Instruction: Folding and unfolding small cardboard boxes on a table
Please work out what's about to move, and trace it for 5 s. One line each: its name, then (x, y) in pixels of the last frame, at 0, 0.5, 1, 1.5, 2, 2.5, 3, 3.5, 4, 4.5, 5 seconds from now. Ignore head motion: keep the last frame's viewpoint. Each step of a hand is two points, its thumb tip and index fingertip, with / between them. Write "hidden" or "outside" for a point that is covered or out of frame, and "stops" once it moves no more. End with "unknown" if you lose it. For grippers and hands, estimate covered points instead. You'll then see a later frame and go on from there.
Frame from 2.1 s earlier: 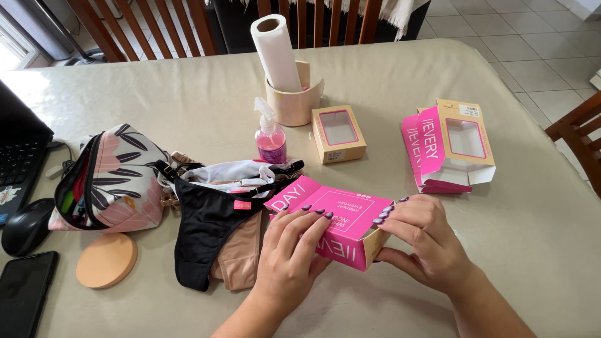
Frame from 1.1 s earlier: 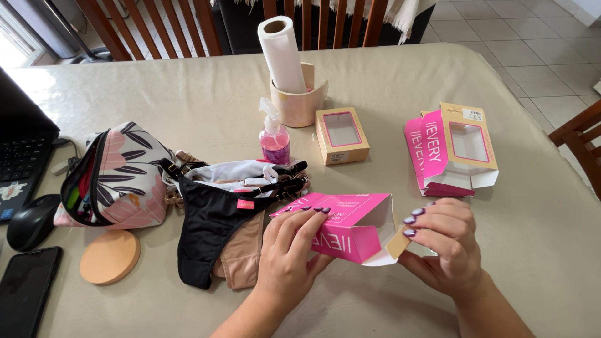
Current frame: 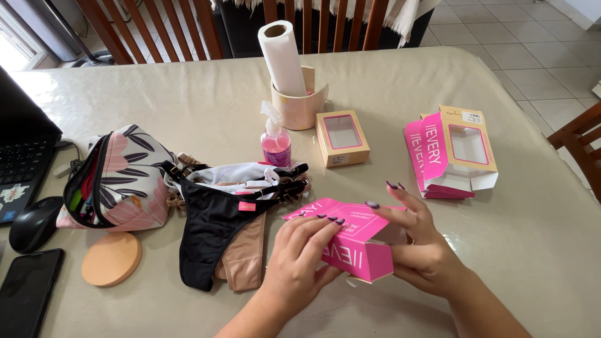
pink and tan cardboard window box: (347, 238) (350, 224) (346, 222) (330, 219) (333, 222) (363, 248) (368, 257) (351, 248) (356, 255) (344, 217) (345, 216)
left hand: (348, 261)/(337, 224) (331, 252)/(328, 225) (329, 244)/(335, 227) (322, 235)/(334, 219) (329, 248)/(325, 217) (342, 258)/(325, 207) (346, 256)/(334, 208) (330, 240)/(335, 218) (330, 241)/(336, 229) (314, 225)/(328, 211) (316, 227)/(328, 217)
right hand: (380, 261)/(373, 258) (400, 227)/(421, 225) (395, 217)/(403, 215) (368, 274)/(363, 247) (397, 273)/(370, 242) (438, 231)/(404, 196) (395, 215)/(392, 196) (376, 230)/(387, 186) (369, 235)/(379, 194) (370, 237)/(373, 211) (369, 236)/(370, 210)

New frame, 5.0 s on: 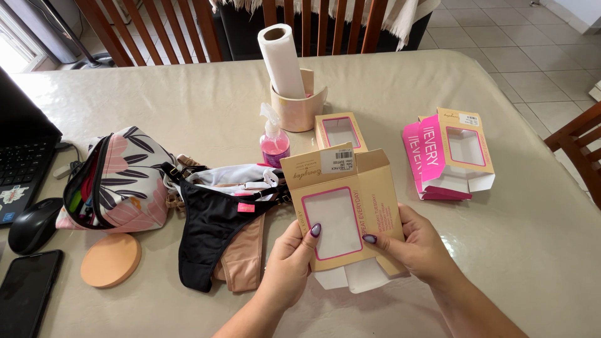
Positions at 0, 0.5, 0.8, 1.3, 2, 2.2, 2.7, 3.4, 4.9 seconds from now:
pink and tan cardboard window box: (344, 218) (356, 231) (359, 234) (337, 216) (345, 236) (346, 238) (349, 198) (484, 133) (458, 143)
left hand: (315, 229)/(326, 218) (324, 237)/(336, 231) (327, 238)/(340, 234) (310, 227)/(321, 219) (312, 230)/(325, 220) (314, 231)/(327, 222) (302, 223)/(318, 209) (318, 230)/(335, 231) (352, 263)/(351, 259)
right hand: (368, 237)/(369, 211) (380, 239)/(395, 193) (384, 236)/(394, 187) (368, 239)/(365, 208) (376, 238)/(367, 213) (377, 236)/(368, 214) (393, 229)/(399, 201) (516, 157)/(532, 155) (356, 191)/(356, 166)

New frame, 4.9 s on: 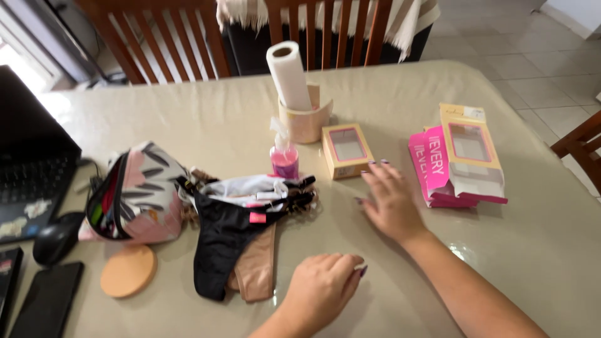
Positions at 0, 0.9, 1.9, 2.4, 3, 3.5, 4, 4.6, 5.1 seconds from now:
pink and tan cardboard window box: (347, 150) (340, 213) (378, 221) (377, 232) (375, 232) (375, 232) (378, 227) (380, 225) (385, 225)
left hand: (361, 269)/(359, 265) (298, 225)/(298, 194) (336, 253)/(331, 220) (331, 256)/(333, 224) (324, 249)/(329, 222) (322, 249)/(329, 223) (321, 248)/(327, 222) (318, 244)/(327, 220) (309, 240)/(315, 212)
right hand: (364, 199)/(364, 174) (375, 257)/(382, 231) (401, 263)/(407, 213) (395, 280)/(396, 223) (400, 270)/(396, 218) (402, 267)/(397, 216) (413, 246)/(411, 206) (420, 238)/(416, 201) (427, 226)/(420, 192)

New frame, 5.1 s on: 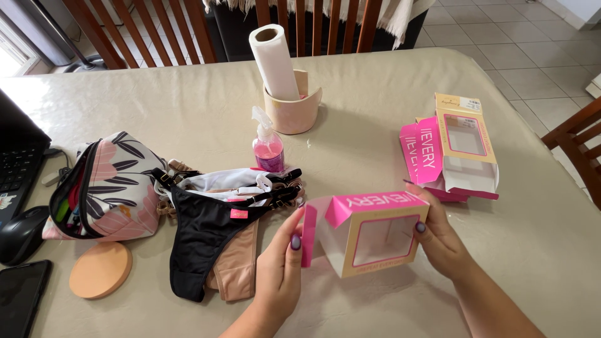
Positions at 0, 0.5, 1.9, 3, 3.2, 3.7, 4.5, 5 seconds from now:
pink and tan cardboard window box: (371, 233) (363, 270) (367, 254) (380, 236) (393, 214) (379, 229) (369, 214) (349, 241)
left hand: (294, 242)/(301, 212) (286, 240)/(280, 266) (307, 253)/(311, 258) (315, 255)/(324, 237) (315, 253)/(329, 248) (335, 257)/(337, 259) (345, 266)/(335, 244) (336, 259)/(346, 240)
right hand: (418, 224)/(411, 187) (410, 260)/(398, 223) (415, 238)/(406, 200) (429, 223)/(417, 194) (446, 206)/(437, 180) (424, 216)/(411, 190) (402, 245)/(418, 204) (388, 274)/(391, 249)

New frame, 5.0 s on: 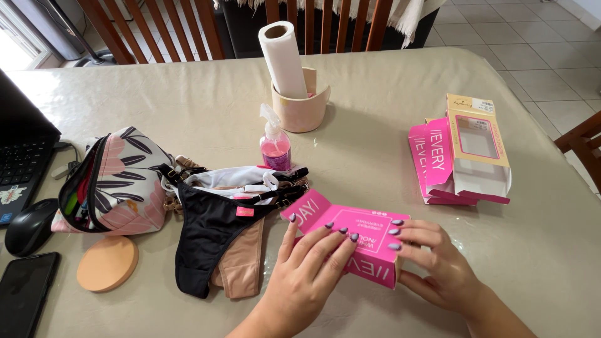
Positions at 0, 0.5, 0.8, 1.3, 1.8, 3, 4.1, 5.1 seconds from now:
left hand: (342, 261)/(352, 241) (334, 256)/(346, 237) (332, 257)/(346, 237) (332, 259)/(349, 239) (331, 258)/(350, 240) (336, 255)/(329, 226) (341, 267)/(343, 245) (339, 266)/(355, 249)
right hand: (394, 277)/(398, 252) (399, 257)/(409, 233) (397, 259)/(406, 235) (396, 267)/(404, 239) (395, 260)/(402, 241) (421, 258)/(420, 266) (416, 246)/(430, 242) (392, 304)/(389, 272)

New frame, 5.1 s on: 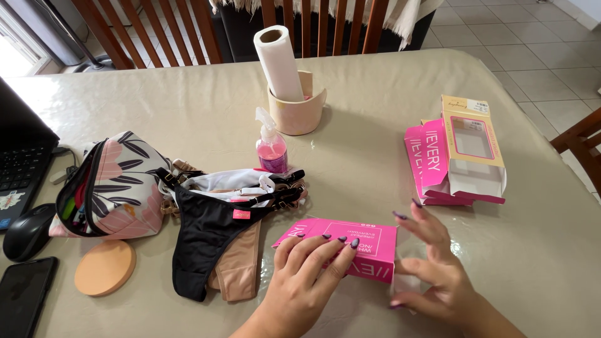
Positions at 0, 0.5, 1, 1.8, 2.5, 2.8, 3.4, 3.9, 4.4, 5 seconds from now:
pink and tan cardboard window box: (347, 249) (350, 249) (360, 228) (357, 269) (348, 227) (338, 254) (335, 261) (346, 201) (331, 193) (352, 164)
left hand: (335, 266)/(351, 249) (337, 268)/(357, 253) (334, 268)/(310, 218) (324, 254)/(334, 239) (325, 245)/(336, 231) (299, 231)/(314, 219) (294, 226)/(305, 213) (317, 240)/(320, 217) (311, 233)/(327, 230) (325, 241)/(338, 240)
right hand: (388, 303)/(385, 272) (388, 293)/(397, 288) (428, 241)/(431, 190) (382, 274)/(378, 246) (383, 263)/(375, 242) (377, 285)/(365, 277) (385, 289)/(377, 287) (387, 236)/(384, 217) (376, 265)/(373, 233) (387, 205)/(379, 183)

